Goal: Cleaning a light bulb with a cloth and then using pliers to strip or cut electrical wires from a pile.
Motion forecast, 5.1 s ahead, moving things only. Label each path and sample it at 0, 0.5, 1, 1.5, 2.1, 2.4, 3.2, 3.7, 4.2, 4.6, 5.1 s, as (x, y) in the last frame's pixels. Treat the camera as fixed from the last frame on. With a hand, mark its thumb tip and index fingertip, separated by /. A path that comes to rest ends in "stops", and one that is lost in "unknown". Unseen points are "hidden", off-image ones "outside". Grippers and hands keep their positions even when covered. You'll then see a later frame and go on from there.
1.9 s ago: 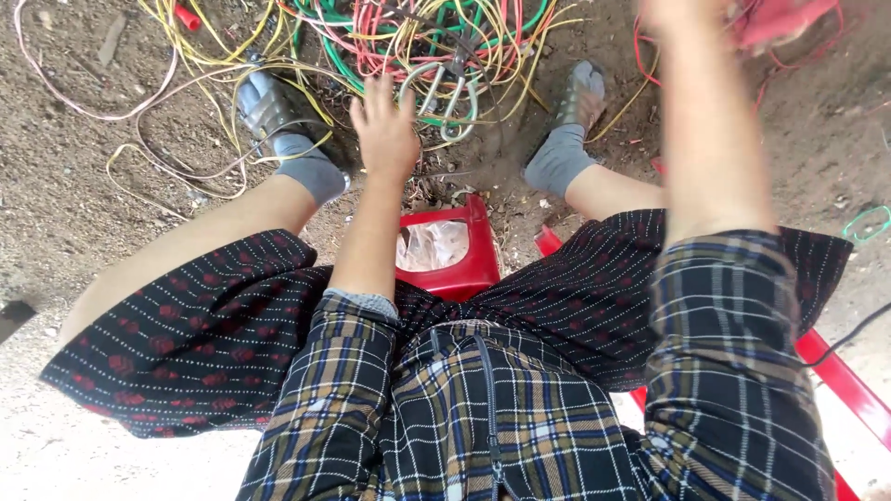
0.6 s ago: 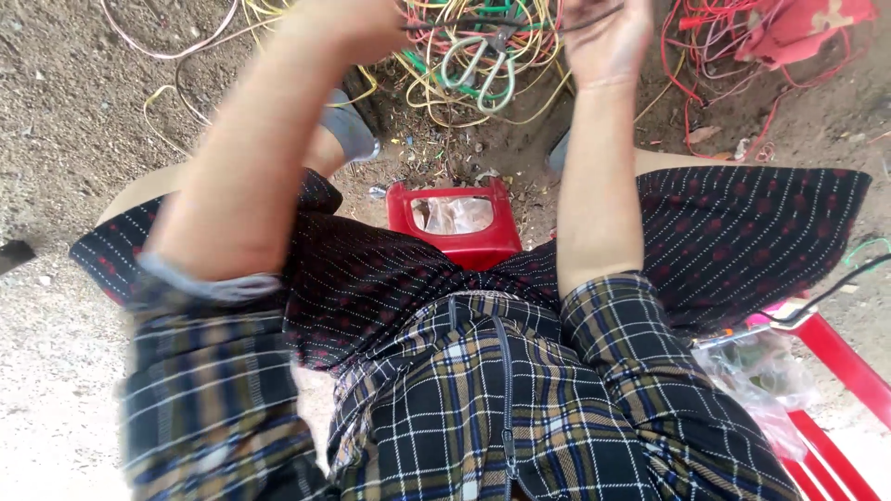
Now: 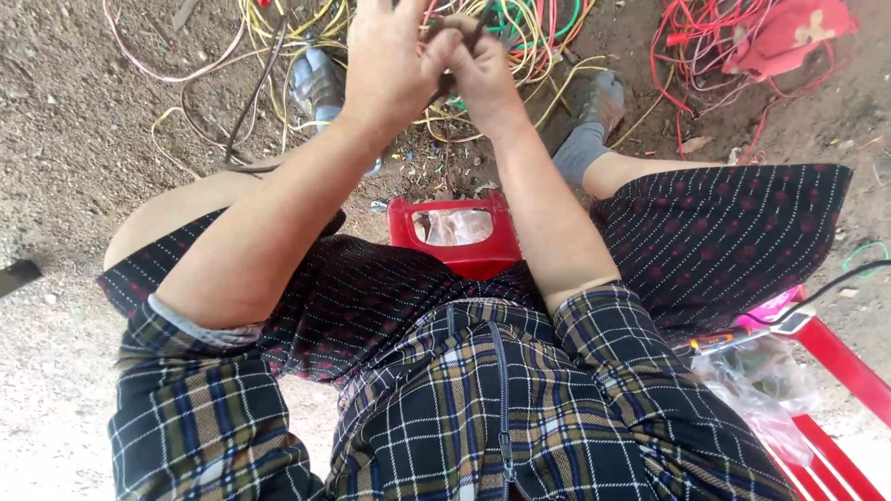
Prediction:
large metal scissors: (478, 72) (478, 72) (478, 72) (478, 72) (487, 59) (491, 66) (678, 29) (637, 25) (655, 1) (591, 101) (610, 38)
dark brown wire: (239, 128) (243, 112) (273, 114) (274, 116) (248, 87) (205, 92) (298, 159) (318, 154) (330, 114) (334, 119) (315, 117)
left hand: (455, 38)/outside (448, 25)/(456, 17) (452, 38)/(458, 35) (452, 16)/(450, 9) (378, 118)/(385, 88) (430, 90)/(442, 79) (531, 84)/(529, 91) (580, 99)/(569, 102) (566, 75)/(567, 81) (559, 70)/(544, 71) (554, 84)/(543, 96)
right hand: (441, 39)/(429, 36) (446, 60)/(437, 42) (478, 27)/(483, 13) (471, 17)/(474, 19) (460, 68)/(496, 55) (467, 93)/(514, 55) (590, 113)/(658, 60) (596, 85)/(646, 31) (630, 73)/(650, 4) (603, 76)/(642, 36) (577, 93)/(608, 36)

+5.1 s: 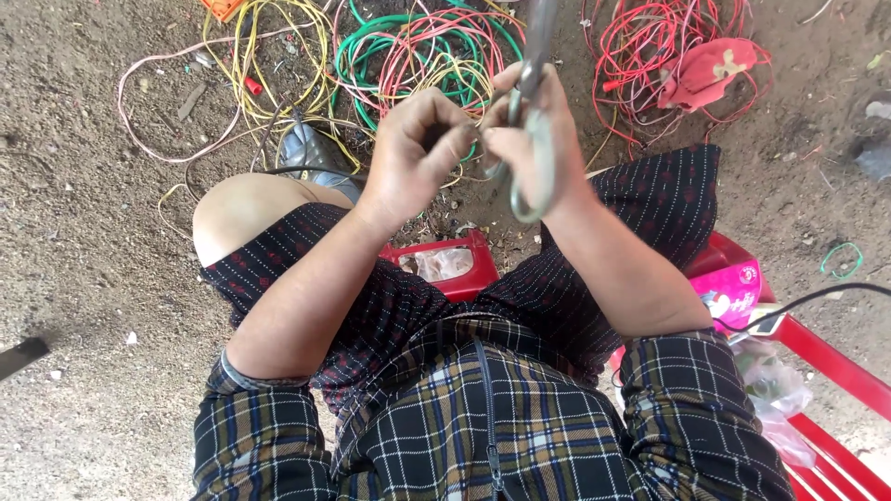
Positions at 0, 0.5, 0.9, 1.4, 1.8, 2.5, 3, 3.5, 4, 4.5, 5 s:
large metal scissors: (526, 92) (524, 87) (469, 130) (467, 129) (461, 132) (456, 132) (453, 135) (475, 121) (470, 115) (473, 123) (469, 124)
dark brown wire: (285, 170) (290, 172) (279, 182) (286, 183) (288, 180) (286, 184) (288, 185) (288, 185) (286, 183) (291, 189) (288, 191)
left hand: (467, 129)/(459, 138) (415, 70)/(423, 78) (393, 60)/(399, 65) (407, 71)/(388, 76) (406, 72)/(390, 87) (398, 61)/(386, 90) (389, 77)/(388, 79) (393, 74)/(391, 76) (393, 80)/(390, 83) (394, 87)/(392, 92) (393, 92)/(388, 91)
right hand: (488, 134)/(498, 92) (486, 136)/(521, 76) (440, 183)/(473, 100) (456, 162)/(477, 90) (458, 167)/(475, 97) (455, 169)/(473, 93) (440, 170)/(449, 115) (466, 153)/(485, 86) (485, 134)/(484, 79) (495, 134)/(484, 91) (478, 145)/(477, 98)

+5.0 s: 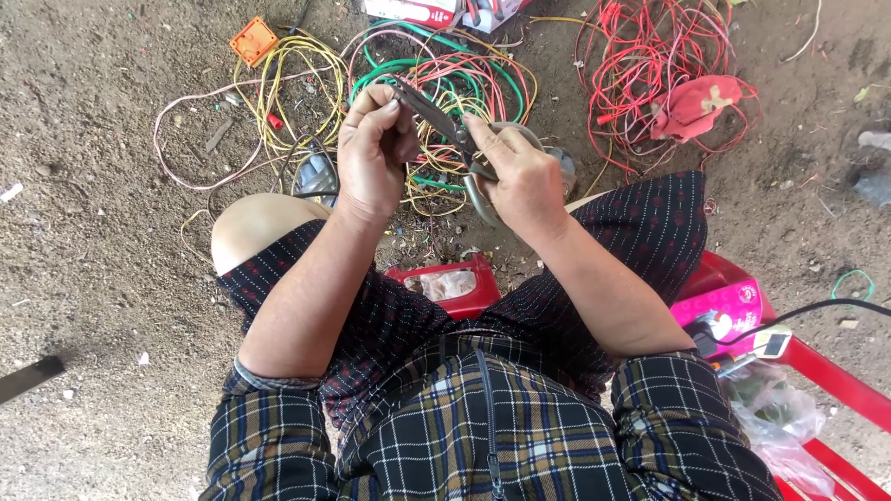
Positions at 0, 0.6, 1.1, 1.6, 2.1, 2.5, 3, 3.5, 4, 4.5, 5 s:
large metal scissors: (464, 139) (462, 151) (522, 110) (529, 117) (500, 133) (482, 176) (481, 183) (482, 184) (479, 192) stops
dark brown wire: (303, 193) (301, 195) (325, 192) (331, 190) (313, 190) (284, 196) stops
left hand: (396, 110)/(392, 109) (379, 102)/(383, 108) (457, 148)/(455, 148) (470, 138)/(460, 147) (431, 142)/(425, 142) (385, 129)/(381, 133) (388, 128)/(379, 136) (391, 128)/(383, 138) (386, 130)/(381, 136) (388, 133)/(381, 139) (394, 144)/(390, 148)
right hand: (472, 159)/(469, 116) (456, 182)/(443, 141) (479, 150)/(497, 105) (487, 145)/(508, 112) (479, 145)/(477, 119) (474, 203)/(465, 160) (470, 211)/(463, 162) (467, 210)/(463, 164) (460, 211)/(461, 175) (464, 216)/(467, 186) (472, 222)/(459, 193)

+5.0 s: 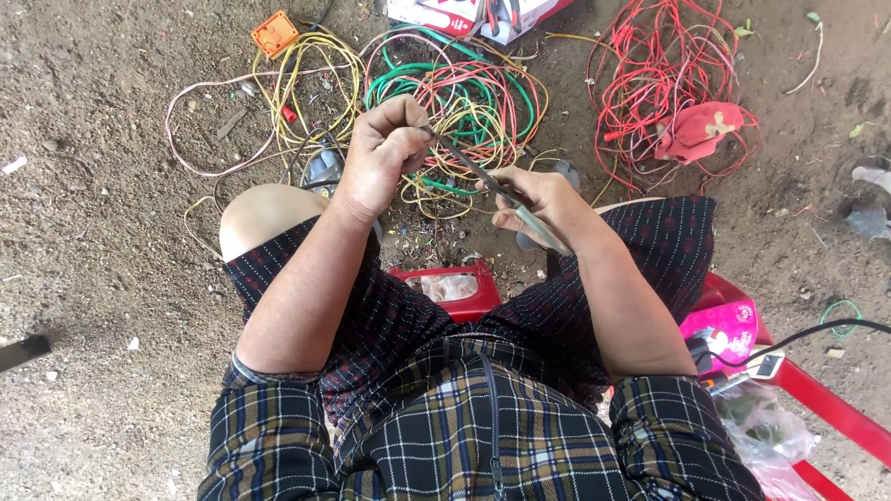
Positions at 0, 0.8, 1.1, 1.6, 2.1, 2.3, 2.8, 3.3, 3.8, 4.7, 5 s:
large metal scissors: (503, 192) (508, 197) (567, 130) (545, 144) (546, 139) (516, 155) (499, 153) (496, 154) (498, 158) stops
dark brown wire: (315, 184) (314, 185) (323, 188) (343, 181) (340, 180) (327, 184) (322, 186) (319, 185) (322, 181) stops
left hand: (425, 136)/(421, 139) (425, 130)/(424, 136) (452, 144)/(447, 140) (496, 179)/(494, 172) (464, 132)/(472, 130) (442, 114)/(448, 112) (432, 108)/(437, 104) (447, 123)/(435, 119) (449, 121)/(432, 129) (451, 123)/(445, 106) (453, 126)/(448, 113)
right hand: (492, 220)/(480, 191) (490, 217)/(494, 195) (548, 145)/(537, 138) (509, 163)/(525, 135) (506, 168)/(545, 105) (494, 193)/(522, 119) (499, 184)/(519, 122) stops

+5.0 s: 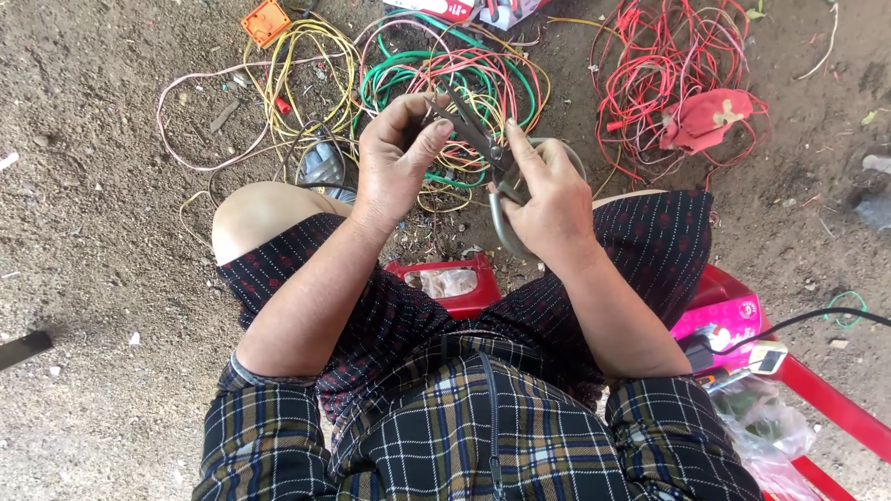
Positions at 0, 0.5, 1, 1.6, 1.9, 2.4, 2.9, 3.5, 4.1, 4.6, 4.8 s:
large metal scissors: (498, 157) (498, 157) (495, 153) (494, 156) (493, 160) (490, 164) (495, 163) (495, 161) (523, 158) (516, 164) (498, 160)
dark brown wire: (315, 185) (315, 183) (313, 185) (315, 183) (315, 186) (313, 190) (310, 188) (311, 183) (316, 182) (338, 186) (334, 190)
left hand: (447, 125)/(442, 110) (448, 125)/(443, 131) (434, 113)/(448, 116) (442, 121)/(447, 120) (444, 124)/(440, 135) (439, 126)/(433, 144) (446, 132)/(444, 135) (453, 136)/(435, 153) (433, 130)/(458, 132) (488, 167)/(492, 173) (482, 171)/(484, 166)
right hand: (495, 187)/(511, 122) (494, 183)/(505, 122) (487, 180)/(508, 115) (483, 189)/(504, 114) (485, 188)/(498, 122) (484, 187)/(495, 125) (484, 181)/(497, 121) (496, 179)/(494, 133) (510, 189)/(504, 146) (503, 163)/(522, 127) (514, 153)/(505, 136)

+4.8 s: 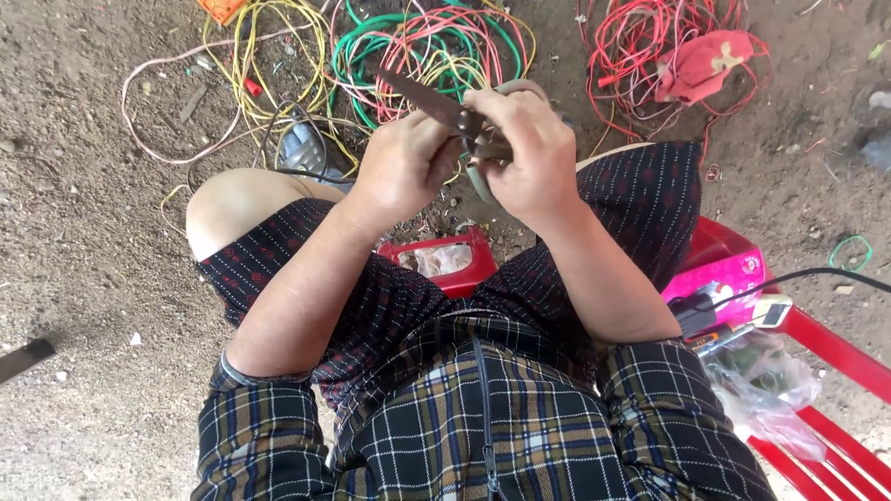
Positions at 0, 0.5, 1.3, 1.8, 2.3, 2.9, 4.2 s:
large metal scissors: (469, 125) (464, 115) (466, 121) (418, 138) (421, 121) (415, 91) (462, 117)
dark brown wire: (292, 173) (293, 173) hidden hidden hidden (350, 76) (328, 194)
red plastic chair: (816, 340) (816, 340) (816, 340) (816, 340) (792, 362) (729, 341) (819, 345)
left hand: (456, 139)/(457, 133) (464, 146)/(459, 137) (490, 136)/(484, 116) (426, 141)/(430, 130) (431, 114)/(420, 103) (427, 89)/(436, 76) (470, 143)/(476, 97)
right hand: (486, 116)/(473, 97) (484, 135)/(468, 97) (481, 130)/(502, 104) (690, 379)/(668, 374) (784, 320)/(816, 303) (758, 321)/(787, 300) (470, 144)/(492, 55)

